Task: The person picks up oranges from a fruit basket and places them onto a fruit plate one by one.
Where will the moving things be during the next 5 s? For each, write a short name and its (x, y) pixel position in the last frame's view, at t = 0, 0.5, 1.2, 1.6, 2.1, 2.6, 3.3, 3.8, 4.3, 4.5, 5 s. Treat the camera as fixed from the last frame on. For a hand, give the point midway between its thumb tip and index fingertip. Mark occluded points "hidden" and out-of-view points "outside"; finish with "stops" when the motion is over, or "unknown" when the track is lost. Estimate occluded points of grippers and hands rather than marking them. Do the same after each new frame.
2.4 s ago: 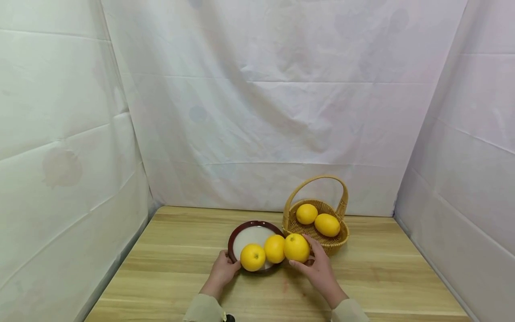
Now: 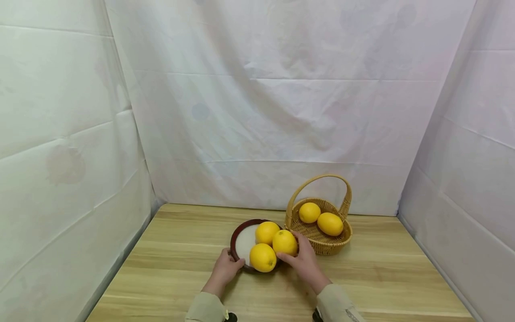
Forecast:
yellow orange: (268, 233) (266, 231) (265, 227) (264, 226) (263, 225) (260, 222) stops
right hand: (285, 243) (282, 240) (279, 238) (278, 237) (279, 237) (280, 239) (285, 240) (286, 239) (288, 239) (290, 240) (297, 238)

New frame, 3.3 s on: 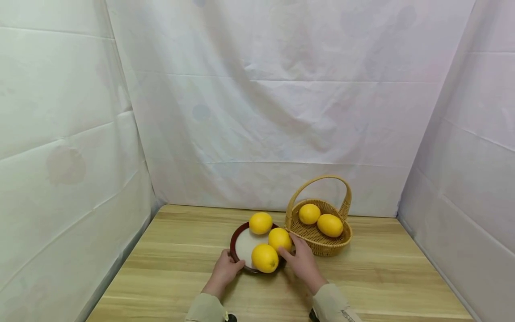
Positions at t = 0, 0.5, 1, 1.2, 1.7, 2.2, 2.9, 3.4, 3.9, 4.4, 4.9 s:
right hand: (284, 241) (286, 240) (288, 240) (290, 241) (296, 239) (302, 238) (311, 237) (316, 232) (324, 229) (328, 226) (332, 225)

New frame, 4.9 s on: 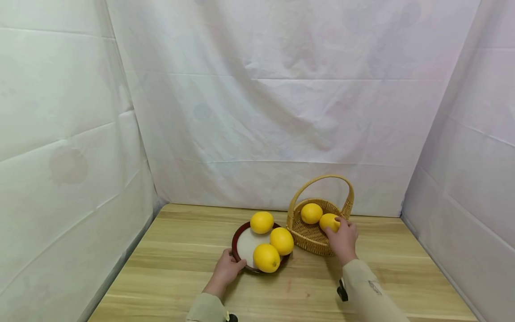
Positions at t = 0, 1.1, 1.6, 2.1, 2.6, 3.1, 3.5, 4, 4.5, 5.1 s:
yellow orange: (332, 224) (330, 224) (330, 224) (329, 225) (328, 225) (328, 225) (329, 223) (330, 223) (330, 227) (322, 232)
right hand: (334, 225) (330, 221) (330, 221) (330, 222) (331, 223) (330, 223) (331, 222) (332, 222) (332, 225) (324, 230)

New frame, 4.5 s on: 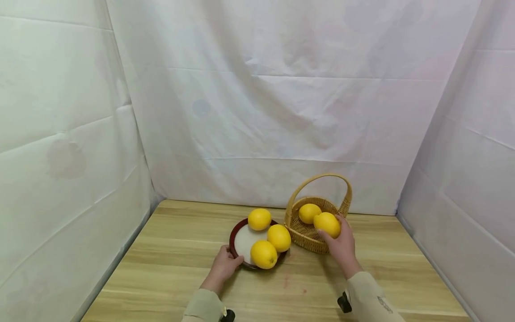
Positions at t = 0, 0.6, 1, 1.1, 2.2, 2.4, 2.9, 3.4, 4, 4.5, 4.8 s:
yellow orange: (327, 225) (320, 231) (318, 235) (318, 236) (308, 241) (304, 245) (293, 255) (289, 260) (283, 265) (277, 261) (275, 258)
yellow orange: (264, 254) (264, 254) (264, 254) (264, 254) (264, 254) (264, 254) (264, 254) (260, 255) (255, 254) (253, 249) (252, 246)
right hand: (330, 224) (322, 229) (320, 233) (319, 234) (308, 240) (303, 243) (292, 254) (288, 260) (281, 264) (275, 260) (274, 258)

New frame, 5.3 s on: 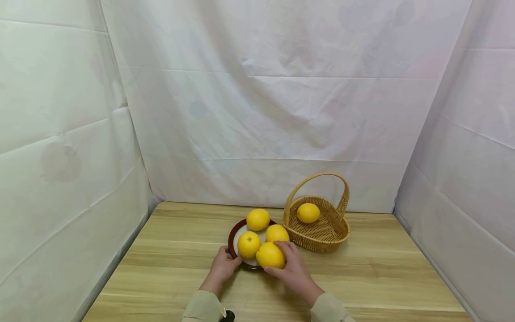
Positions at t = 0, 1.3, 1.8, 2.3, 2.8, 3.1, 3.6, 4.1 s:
yellow orange: (270, 257) (259, 252) stops
yellow orange: (249, 244) (237, 241) (236, 238) (237, 233) (238, 229) stops
right hand: (268, 256) (256, 253) (254, 251) (251, 249) (252, 248) (252, 247) (258, 245) (266, 247)

